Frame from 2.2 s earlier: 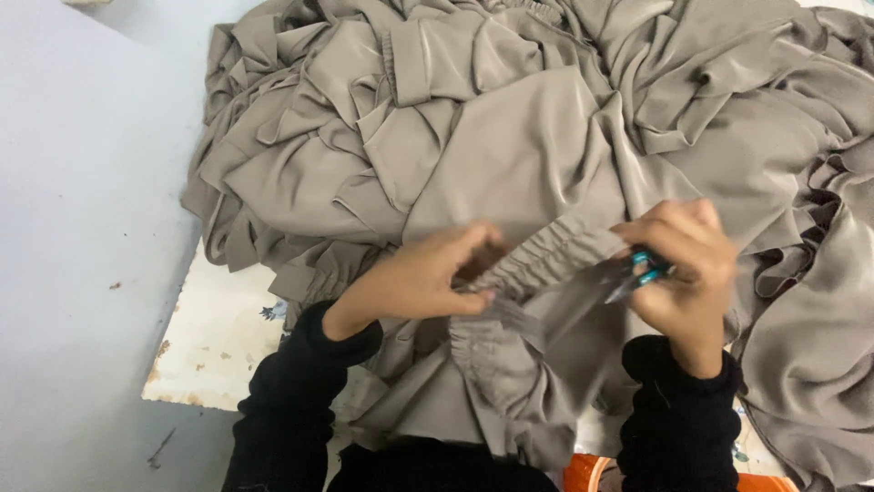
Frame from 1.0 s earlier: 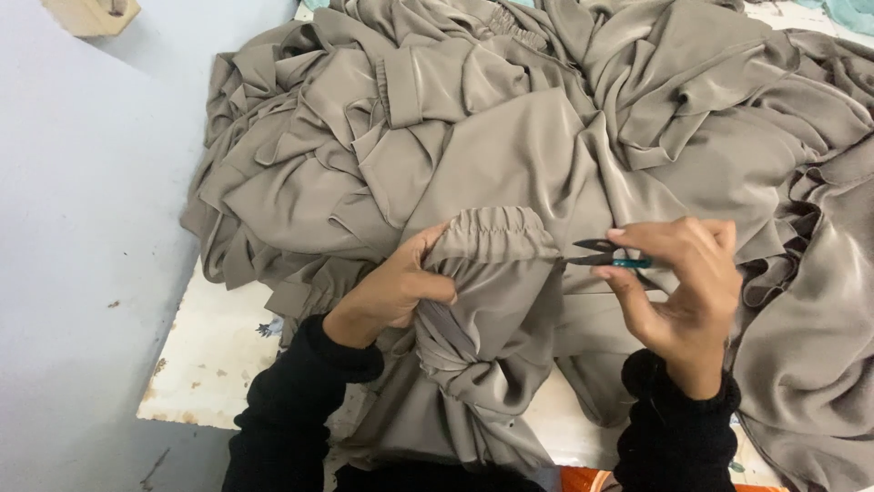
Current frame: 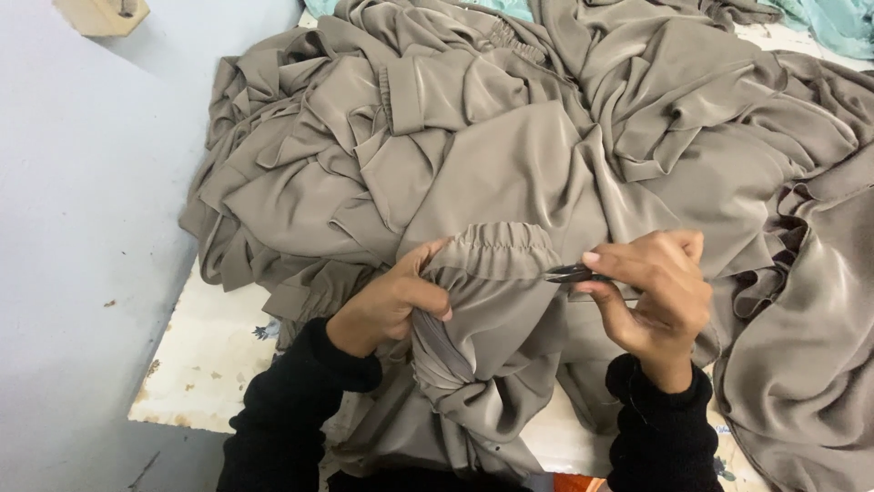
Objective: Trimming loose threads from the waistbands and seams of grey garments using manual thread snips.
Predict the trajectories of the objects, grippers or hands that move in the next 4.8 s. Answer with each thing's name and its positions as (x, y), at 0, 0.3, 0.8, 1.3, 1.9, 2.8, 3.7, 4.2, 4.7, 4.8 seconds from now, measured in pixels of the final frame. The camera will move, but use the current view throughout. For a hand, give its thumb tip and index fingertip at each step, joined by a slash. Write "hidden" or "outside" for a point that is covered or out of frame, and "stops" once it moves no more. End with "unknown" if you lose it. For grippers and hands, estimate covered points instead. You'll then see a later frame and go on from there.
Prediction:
teal-handled thread snips: (579, 273) (580, 273) (623, 278) (569, 387) (569, 384) (519, 313) (498, 319) (544, 317) (541, 324) (533, 321)
grey garment with elastic waistband: (485, 335) (485, 335) (487, 335) (497, 413) (499, 400) (467, 373) (472, 381) (485, 384) (472, 373) (471, 371)
left hand: (449, 322)/(462, 278) (446, 310)/(459, 265) (454, 330)/(482, 274) (473, 426)/(514, 356) (468, 398)/(480, 358) (482, 323)/(465, 293) (481, 331)/(464, 308) (499, 373)/(491, 327) (481, 330)/(456, 308) (478, 327)/(455, 306)
right hand: (571, 275)/(583, 259) (575, 271)/(592, 262) (608, 293)/(636, 271) (571, 390)/(587, 384) (576, 370)/(572, 385) (509, 317)/(517, 296) (502, 317)/(503, 313) (539, 305)/(528, 300) (541, 310)/(529, 301) (530, 310)/(521, 303)

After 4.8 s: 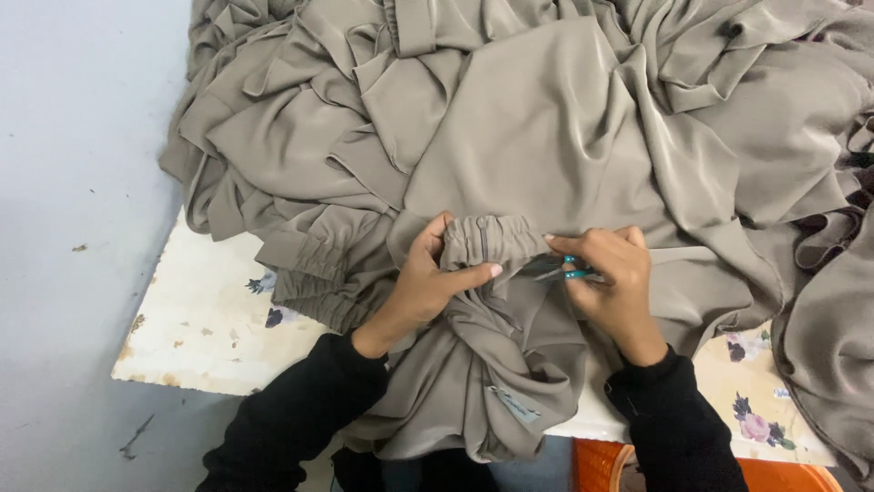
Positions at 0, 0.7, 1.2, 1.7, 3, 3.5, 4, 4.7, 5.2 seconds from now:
teal-handled thread snips: (565, 268) (531, 269) (525, 272) (519, 272) (532, 265) (520, 271) (518, 279) (565, 274) (553, 252)
grey garment with elastic waistband: (492, 325) (491, 335) (490, 337) (489, 334) (493, 337) (493, 337) (493, 340) (497, 344) (491, 336)
left hand: (502, 274)/(473, 251) (506, 288)/(487, 262) (506, 291)/(489, 260) (507, 288)/(493, 255) (506, 284)/(490, 258) (512, 291)/(495, 270) (510, 300)/(497, 270) (518, 321)/(513, 282) (506, 279)/(486, 264)
right hand: (562, 255)/(552, 246) (527, 274)/(529, 257) (526, 275)/(527, 262) (530, 276)/(530, 264) (524, 270)/(533, 255) (522, 274)/(525, 264) (513, 286)/(516, 269) (524, 274)/(526, 264) (540, 258)/(547, 237)

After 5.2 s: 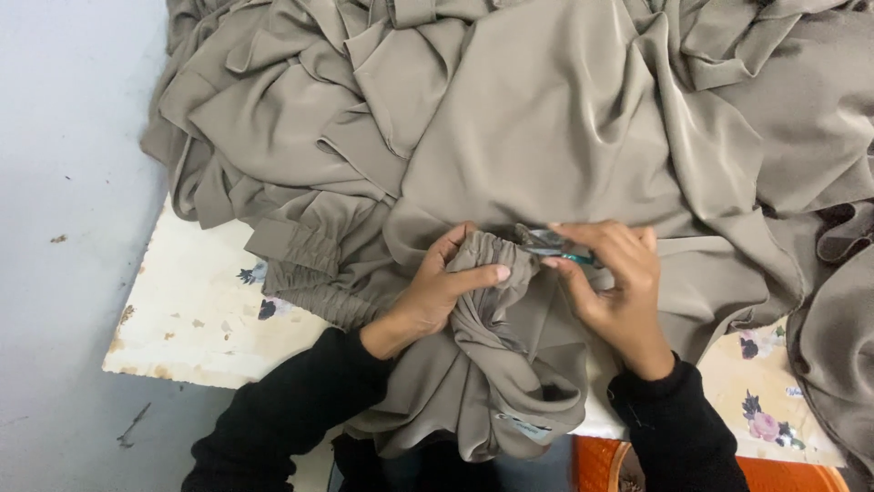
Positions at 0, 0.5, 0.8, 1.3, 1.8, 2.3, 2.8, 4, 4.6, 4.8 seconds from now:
teal-handled thread snips: (560, 249) (547, 251) (543, 264) (548, 259) (535, 266) (530, 275) (525, 271) (572, 280) (560, 314) (567, 277)
grey garment with elastic waistband: (492, 335) (494, 333) (494, 331) (492, 329) (494, 331) (494, 334) (495, 334) (492, 353) (469, 345) (472, 342)
left hand: (508, 275)/(487, 258) (506, 263)/(495, 249) (490, 254)/(494, 233) (506, 277)/(502, 235) (507, 289)/(499, 242) (510, 291)/(491, 249) (517, 295)/(492, 253) (504, 328)/(517, 286) (467, 284)/(458, 299) (477, 291)/(458, 310)
right hand: (545, 255)/(554, 232) (546, 253)/(548, 244) (532, 272)/(537, 252) (536, 264)/(539, 250) (535, 270)/(537, 260) (526, 278)/(529, 263) (525, 272)/(529, 260) (525, 298)/(528, 269) (513, 316)/(527, 287) (537, 301)/(543, 251)

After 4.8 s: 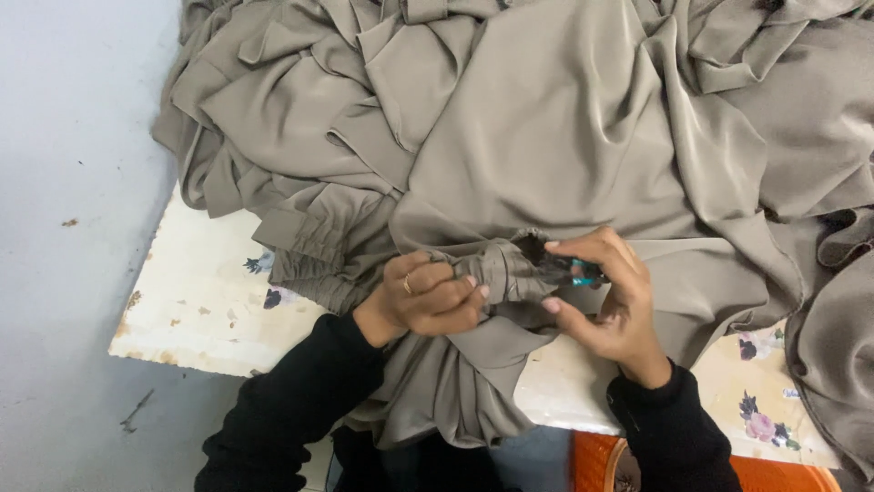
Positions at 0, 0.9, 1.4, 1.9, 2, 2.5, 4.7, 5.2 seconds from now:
teal-handled thread snips: (574, 273) (542, 288) (549, 282) (550, 330) (539, 333) (537, 272) hidden hidden
grey garment with elastic waistband: (478, 335) (475, 344) (480, 342) (480, 340) (480, 341) (471, 327) (478, 307) (480, 360)
left hand: (484, 284)/(464, 303) (497, 291)/(476, 311) (494, 283)/(482, 300) (510, 280)/(507, 288) (510, 277)/(498, 287) (483, 241)/(467, 265) (493, 253)/(468, 168) (492, 343)/(462, 241)
right hand: (543, 296)/(551, 247) (529, 295)/(535, 276) (543, 286)/(551, 269) (544, 308)/(527, 292) (539, 314)/(524, 295) (535, 281)/(542, 260) unknown

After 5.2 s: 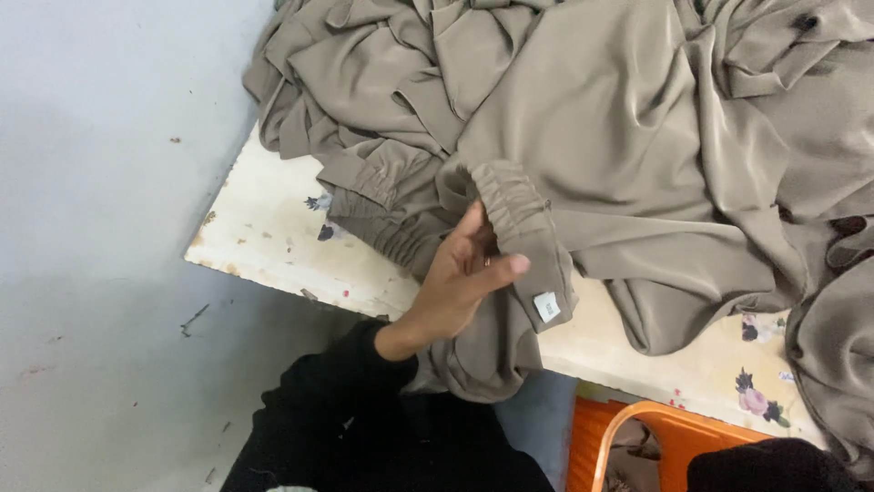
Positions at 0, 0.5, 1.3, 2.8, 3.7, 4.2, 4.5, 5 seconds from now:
teal-handled thread snips: hidden hidden (554, 323) (572, 328) (614, 208) (609, 232) (554, 292) (572, 259)
grey garment with elastic waistband: (512, 280) (501, 295) (504, 288) (509, 312) (490, 287) (496, 289) (499, 282) (499, 306)
left hand: (527, 260)/(507, 183) (491, 272)/(504, 235) (502, 293)/(505, 242) (485, 306)/(509, 280) (454, 208)/(431, 179) (516, 259)/(471, 287) (566, 169)/(557, 187) (524, 224)/(570, 205)

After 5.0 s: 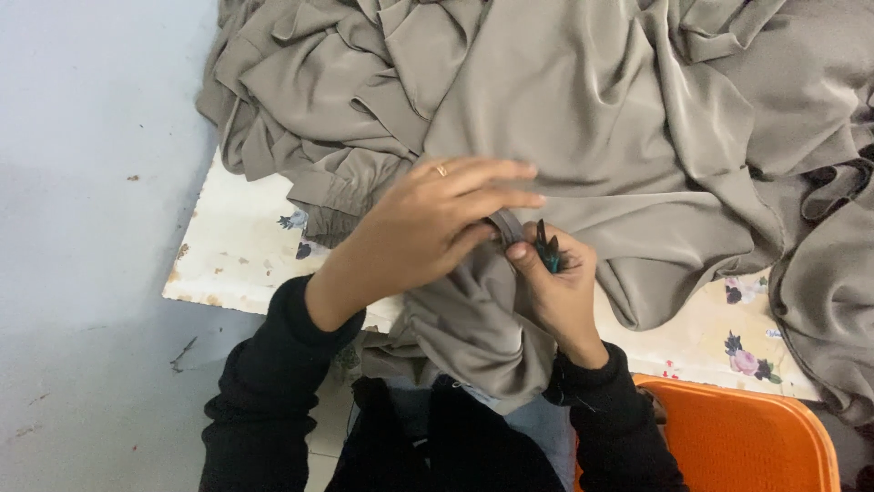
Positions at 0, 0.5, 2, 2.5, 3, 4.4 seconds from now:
teal-handled thread snips: (546, 250) (581, 289) (571, 306) (578, 301) (554, 320) (569, 312)
grey garment with elastic waistband: (478, 307) (488, 322) (486, 330) (484, 326) (484, 327) (480, 320)
left hand: (493, 223)/(535, 199) (496, 267)/(486, 277) (486, 273)/(492, 274) (468, 269)/(477, 286) (473, 279)/(468, 298) (435, 254)/(458, 277)
right hand: (514, 241)/(530, 270) (526, 289)/(545, 272) (532, 298)/(542, 270) (529, 304)/(549, 275) (540, 310)/(550, 308) (545, 308)/(552, 294)

